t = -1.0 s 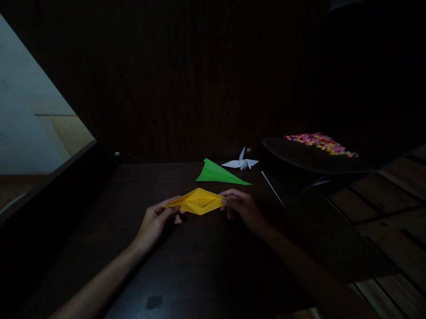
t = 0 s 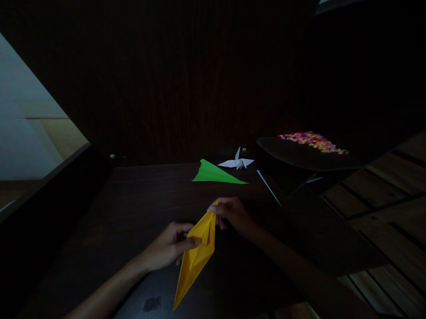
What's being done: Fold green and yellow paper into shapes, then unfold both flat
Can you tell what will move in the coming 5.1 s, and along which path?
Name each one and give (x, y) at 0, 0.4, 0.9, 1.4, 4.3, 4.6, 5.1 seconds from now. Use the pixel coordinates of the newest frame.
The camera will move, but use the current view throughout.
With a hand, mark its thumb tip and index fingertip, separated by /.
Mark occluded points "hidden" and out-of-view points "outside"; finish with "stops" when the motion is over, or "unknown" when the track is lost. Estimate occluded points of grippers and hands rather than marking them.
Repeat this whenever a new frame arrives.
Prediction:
yellow paper boat: (198, 248) (195, 234) (196, 234) (196, 234) (199, 235) stops
left hand: (204, 242)/(202, 246) (198, 228)/(200, 230) (200, 226)/(200, 223) (199, 226)/(199, 226) (186, 231)/(199, 209) stops
right hand: (210, 207)/(210, 214) (201, 221)/(203, 203) (202, 227)/(202, 219) (203, 225)/(211, 230) (205, 228)/(199, 213) stops

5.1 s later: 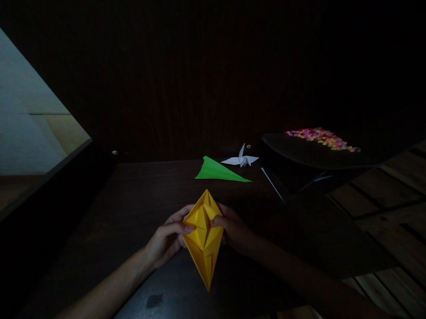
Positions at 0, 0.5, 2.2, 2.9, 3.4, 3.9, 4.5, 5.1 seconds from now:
yellow paper boat: (204, 234) (204, 237) (201, 245) (201, 246) (200, 245) (199, 242) (199, 237) (202, 225)
right hand: (210, 225)/(203, 212) (210, 226)/(206, 211) (202, 218)/(203, 223) (201, 218)/(203, 217) (203, 218)/(203, 217) (207, 216)/(204, 212) (211, 213)/(205, 208) (214, 222)/(209, 198)

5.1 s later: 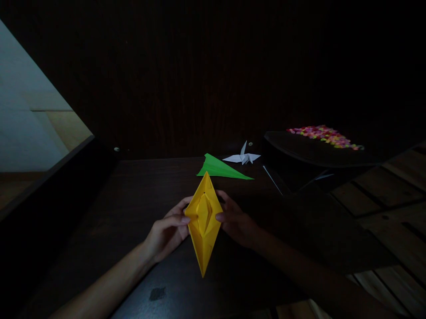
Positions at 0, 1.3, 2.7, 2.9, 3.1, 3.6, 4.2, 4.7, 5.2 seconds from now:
yellow paper boat: (204, 221) (194, 210) (188, 208) (189, 208) (190, 208) (189, 207) (192, 210) (200, 219) (201, 221)
left hand: (191, 221)/(202, 200) (199, 215)/(192, 197) (196, 218)/(191, 197) (196, 219)/(192, 197) (196, 218)/(192, 196) (197, 217)/(192, 199) (199, 219)/(195, 202) (205, 225)/(201, 209) (206, 223)/(203, 209)
right hand: (216, 218)/(211, 194) (209, 222)/(206, 211) (203, 219)/(205, 219) (202, 221)/(208, 221) (202, 218)/(208, 221) (204, 225)/(206, 219) (208, 230)/(206, 215) (219, 210)/(213, 211) (212, 208)/(213, 219)

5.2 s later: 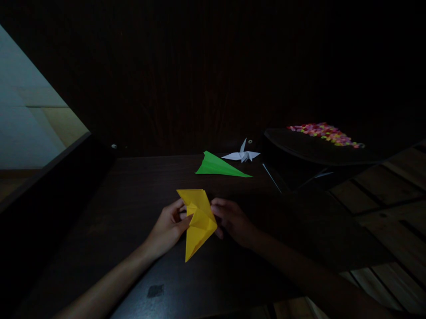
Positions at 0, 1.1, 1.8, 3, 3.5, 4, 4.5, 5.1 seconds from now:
yellow paper boat: (199, 219) (197, 218) (198, 218) (196, 221) (197, 221) (197, 216) (194, 211) (190, 213)
left hand: (203, 221)/(201, 207) (199, 226)/(205, 203) (193, 220)/(201, 204) (194, 214)/(201, 210) (193, 214)/(202, 214) (195, 216)/(201, 206) (187, 200)/(193, 197) (194, 208)/(196, 206)
right hand: (210, 206)/(211, 217) (212, 198)/(208, 207) (215, 212)/(208, 215) (202, 241)/(201, 224) (204, 235)/(201, 214) (203, 239)/(200, 215) (201, 234)/(192, 222) (199, 239)/(193, 232)

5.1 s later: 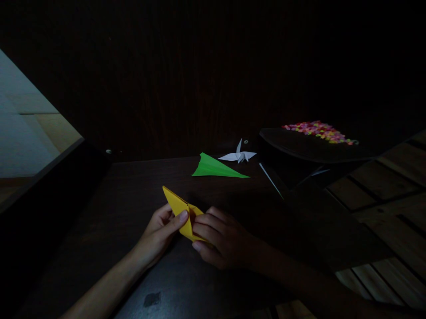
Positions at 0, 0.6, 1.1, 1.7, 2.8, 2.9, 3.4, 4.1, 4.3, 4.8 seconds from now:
yellow paper boat: (186, 217) (186, 211) (191, 212) (197, 211) (198, 211) (195, 210) (195, 207) (189, 203) (190, 202) (188, 197)
left hand: (189, 212)/(192, 210) (194, 222)/(189, 201) (195, 215)/(192, 182) (199, 209)/(203, 179) (195, 207)/(200, 180) (192, 205)/(196, 179) (189, 211)/(195, 182) (191, 211)/(183, 183) (191, 212)/(180, 180) (194, 210)/(180, 181)
right hand: (195, 244)/(189, 236) (203, 231)/(194, 227) (203, 213)/(196, 202) (205, 199)/(198, 194) (205, 202)/(196, 193) (204, 204)/(194, 190) (205, 205)/(196, 191) (204, 211)/(199, 199) (206, 209)/(203, 202) (202, 210)/(203, 211)

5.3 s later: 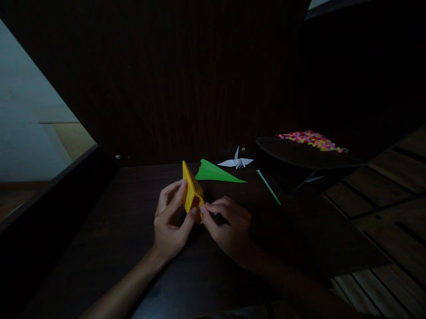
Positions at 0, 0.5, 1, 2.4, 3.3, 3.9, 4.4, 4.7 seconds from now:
yellow paper boat: (193, 193) (196, 194) (196, 196) (193, 204) (194, 205) (194, 204) (197, 201) (198, 195)
left hand: (194, 207)/(186, 182) (194, 207)/(183, 180) (195, 208)/(186, 184) (197, 208)/(198, 198) (199, 207)/(200, 194) (196, 209)/(191, 189) (197, 214)/(192, 188) (198, 206)/(183, 182)
right hand: (206, 207)/(203, 213) (209, 206)/(210, 202) (203, 215)/(212, 187) (205, 207)/(200, 198) (204, 209)/(204, 195) (206, 211)/(202, 205) (211, 206)/(208, 196) (213, 198)/(212, 190)

